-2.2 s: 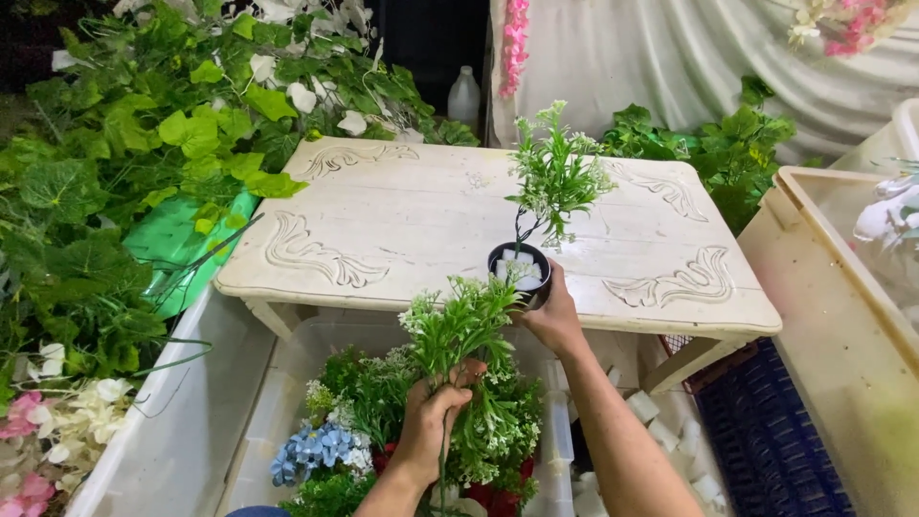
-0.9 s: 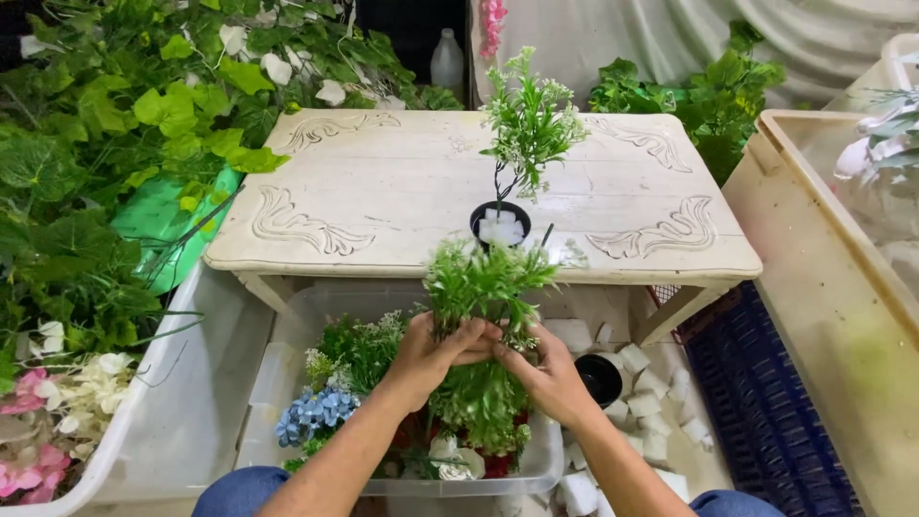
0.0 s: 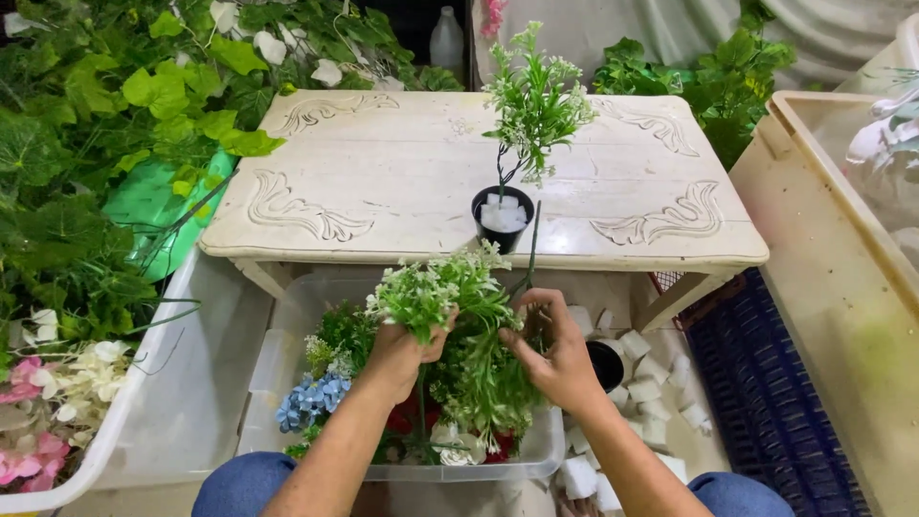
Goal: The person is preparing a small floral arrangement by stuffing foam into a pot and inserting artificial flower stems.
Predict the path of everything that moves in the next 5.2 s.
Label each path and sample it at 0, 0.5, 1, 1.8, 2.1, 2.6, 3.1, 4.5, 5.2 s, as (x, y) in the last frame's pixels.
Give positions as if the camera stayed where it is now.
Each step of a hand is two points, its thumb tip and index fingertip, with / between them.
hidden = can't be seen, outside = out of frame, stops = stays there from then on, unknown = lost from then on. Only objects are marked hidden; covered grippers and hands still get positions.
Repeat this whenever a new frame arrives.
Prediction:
small black pot with foam and a sprig: (503, 218) (503, 218) (503, 218) (506, 214) (507, 229) (521, 302) (513, 313) (498, 328) (498, 329)
green sprig with tiny white flowers: (434, 294) (471, 325) (397, 285) (434, 248) (421, 240) (430, 210) (313, 195) (385, 169) (402, 168)
green sprig with tiny white flowers: (485, 373) (510, 376) (480, 375) (457, 361) stops
left hand: (451, 341)/(418, 312) (439, 351)/(432, 322) (417, 305)/(423, 336) (445, 308)/(449, 302) (444, 320)/(442, 286) (436, 305)/(420, 243) (396, 270)/(396, 248) (450, 269)/(452, 265) (455, 275)/(457, 272)
right hand: (504, 329)/(520, 309) (556, 316)/(557, 278) (517, 349)/(504, 320) (483, 240)/(534, 188) (480, 253)/(532, 204) (494, 335)/(535, 265) (489, 352)/(526, 278) (471, 366)/(501, 280) (466, 365)/(495, 288)

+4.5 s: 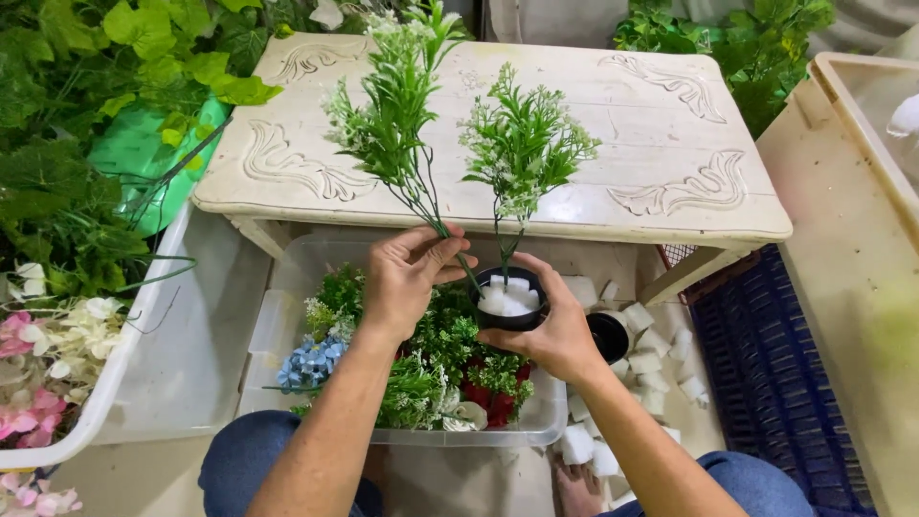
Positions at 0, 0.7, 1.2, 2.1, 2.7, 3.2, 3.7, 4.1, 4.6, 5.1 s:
green sprig with tiny white flowers: (391, 122) (409, 122) (434, 129) (451, 143) (445, 151) (454, 153) (457, 151) (444, 155) (460, 170) (458, 181)
left hand: (459, 237)/(461, 233) (464, 244)/(466, 241) (473, 251)/(476, 249) (484, 263)/(486, 262) (476, 268)/(482, 268) (481, 271)/(487, 273) (488, 268)/(489, 266) (464, 247)/(467, 236) (471, 255)/(477, 249) (472, 263)/(474, 255)

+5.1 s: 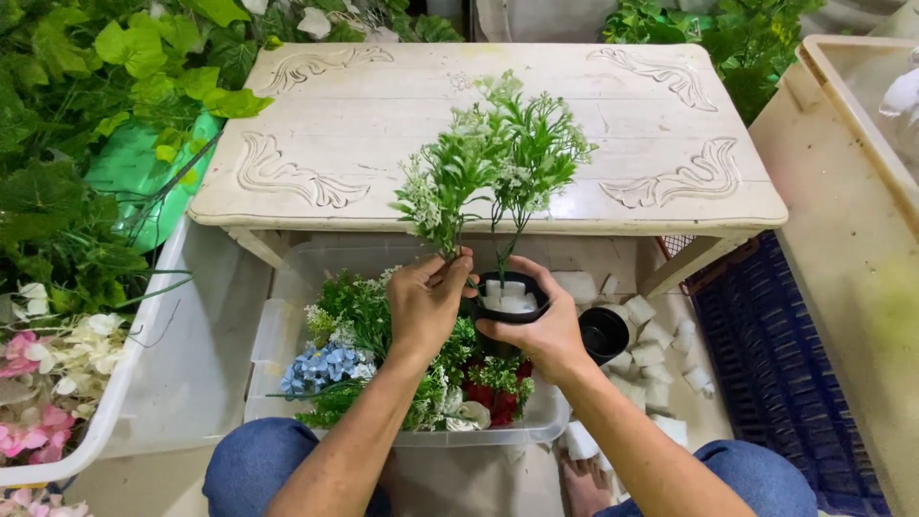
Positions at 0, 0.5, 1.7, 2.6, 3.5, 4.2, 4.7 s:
small black pot with foam and a sprig: (507, 303) (487, 296) (429, 277) (477, 300) (461, 284) (491, 292) (507, 301)
green sprig with tiny white flowers: (445, 184) (424, 162) (302, 122) (391, 143) (358, 139) (401, 166) (431, 184)
green sprig with tiny white flowers: hidden hidden (489, 361) (507, 351) (559, 211) (731, 114) (712, 95)
left hand: (462, 264)/(465, 257) (485, 285)/(483, 254) (418, 256)/(420, 230) (464, 277)/(476, 263) (449, 266)/(445, 244) (505, 305)/(477, 256) (540, 349)/(503, 271)
right hand: (471, 331)/(507, 260) (464, 354)/(507, 239) (460, 326)/(460, 318) (531, 292)/(515, 275) (623, 256)/(599, 249) (575, 243)/(577, 226) (579, 228)/(572, 217)

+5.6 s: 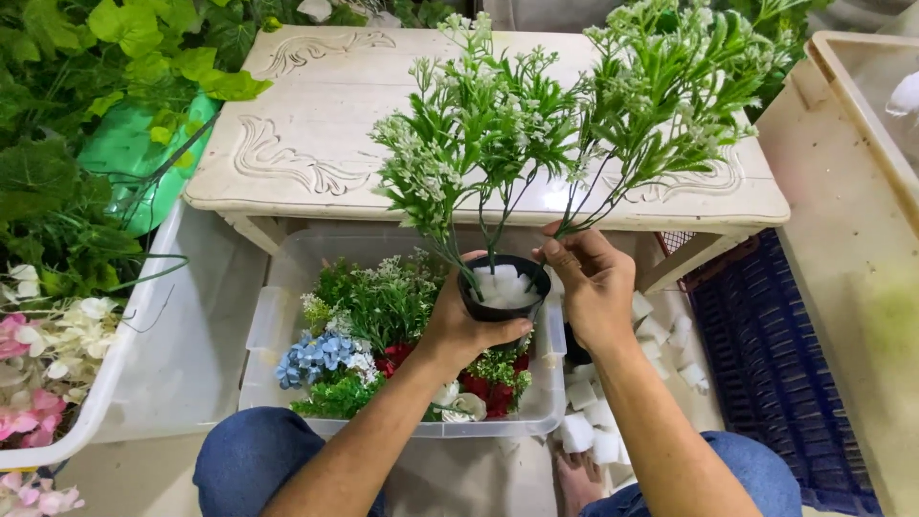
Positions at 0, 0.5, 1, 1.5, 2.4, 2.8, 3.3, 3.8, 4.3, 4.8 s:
small black pot with foam and a sprig: (503, 289) (498, 286) (500, 288) (496, 284) (491, 274) (495, 274) (506, 283) (500, 281) (495, 278) (491, 276)
green sprig with tiny white flowers: (427, 165) (419, 160) (427, 169) (419, 170) (394, 159) (395, 169) (434, 179) (425, 169) (419, 163) (419, 160)
green sprig with tiny white flowers: (665, 108) (668, 122) (648, 138) (624, 157) (664, 139) (672, 145) (729, 120) (699, 123) (668, 131) (639, 148)
left hand: (539, 330)/(499, 258) (534, 331)/(491, 256) (533, 330)/(495, 259) (532, 332)/(493, 256) (518, 326)/(488, 238) (519, 328)/(488, 240) (531, 334)/(514, 261) (539, 331)/(508, 252) (526, 324)/(494, 249) (533, 320)/(495, 241)
right hand: (552, 243)/(549, 232) (541, 245)/(532, 250) (555, 242)/(538, 253) (539, 256)/(523, 247) (544, 248)/(527, 238) (550, 244)/(543, 247) (582, 235)/(570, 247) (564, 240)/(557, 255) (553, 249)/(544, 248) (537, 257)/(540, 262)

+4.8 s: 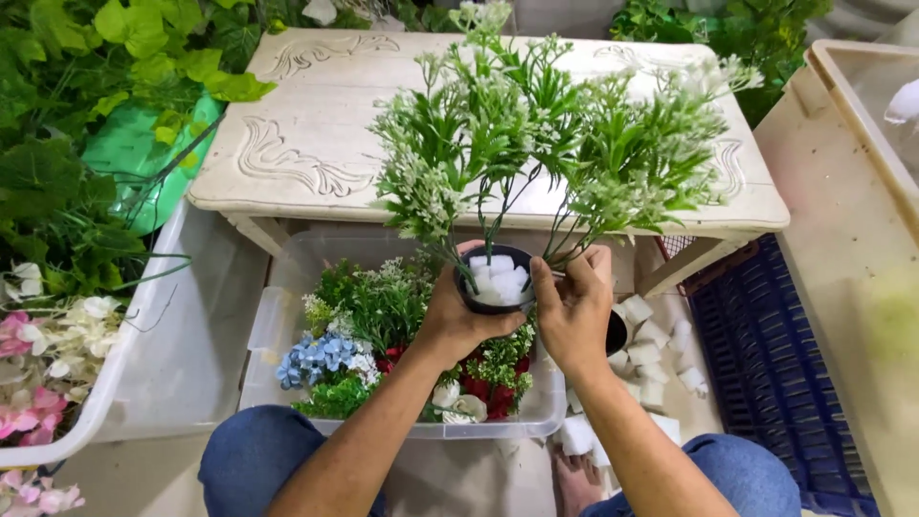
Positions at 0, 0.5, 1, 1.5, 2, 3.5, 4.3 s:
small black pot with foam and a sprig: (495, 280) (498, 277) (498, 274) (497, 274) (499, 276) (521, 239) (517, 179)
green sprig with tiny white flowers: (425, 165) (415, 163) (416, 162) (415, 168) (409, 164) (447, 127) (463, 82)
green sprig with tiny white flowers: (643, 155) (636, 153) (635, 158) (652, 155) (662, 154) (683, 139) (628, 105)
left hand: (537, 324)/(500, 246) (543, 329)/(505, 242) (531, 325)/(496, 238) (530, 332)/(499, 237) (531, 331)/(502, 232) (524, 258)/(497, 219) (511, 186)/(491, 160)
right hand: (541, 262)/(544, 267) (542, 258)/(555, 263) (550, 253)/(552, 261) (545, 253)/(557, 256) (522, 279)/(529, 229) (519, 267)/(540, 233) (513, 198)/(545, 155)

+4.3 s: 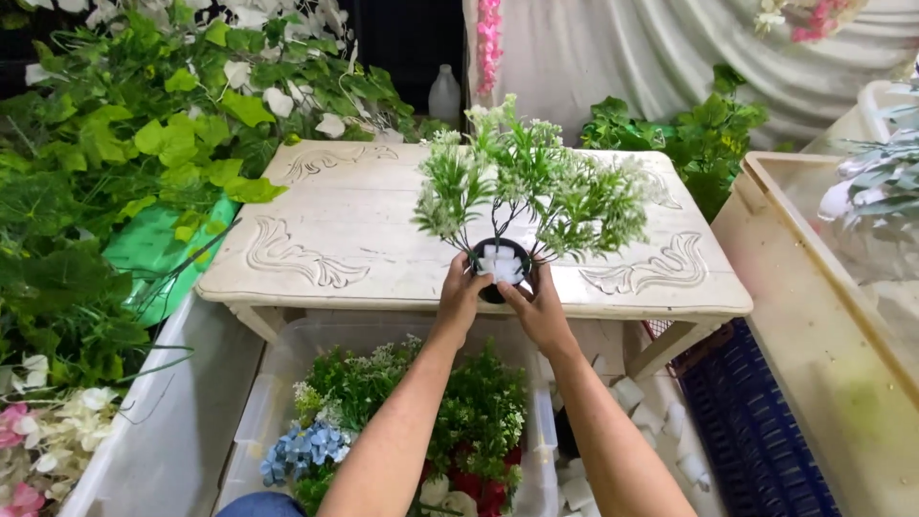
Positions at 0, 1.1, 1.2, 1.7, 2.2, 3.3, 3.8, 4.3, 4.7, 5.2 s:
small black pot with foam and a sprig: (500, 267) (501, 262) (501, 262) (501, 262) (498, 280) (439, 359) (430, 352) (425, 347) stops
green sprig with tiny white flowers: (451, 187) (453, 181) (453, 181) (453, 181) (445, 199) (360, 261) (340, 260) (328, 254) stops
green sprig with tiny white flowers: (592, 205) (593, 193) (593, 193) (593, 193) (595, 200) (542, 243) (526, 233) (524, 226) (527, 225) (528, 218)
bushy green sprig with white tips: hidden (377, 390) (377, 390) (377, 390) (377, 390) (366, 384) (350, 393) (322, 411) (309, 425) (305, 429)
left hand: (494, 274)/(477, 250) (477, 432)/(469, 392) (473, 431)/(467, 391) (504, 293)/(453, 251) (515, 309)/(471, 260) (459, 393)/(429, 331) (447, 395)/(417, 332) (441, 383)/(409, 319) stops
right hand: (496, 285)/(523, 246) (472, 414)/(483, 387) (470, 412)/(482, 388) (510, 288)/(545, 263) (504, 312)/(528, 272) (402, 468)/(404, 460) (401, 454)/(404, 459) (407, 433)/(401, 428) (399, 402)/(405, 370) (421, 416)/(420, 373)

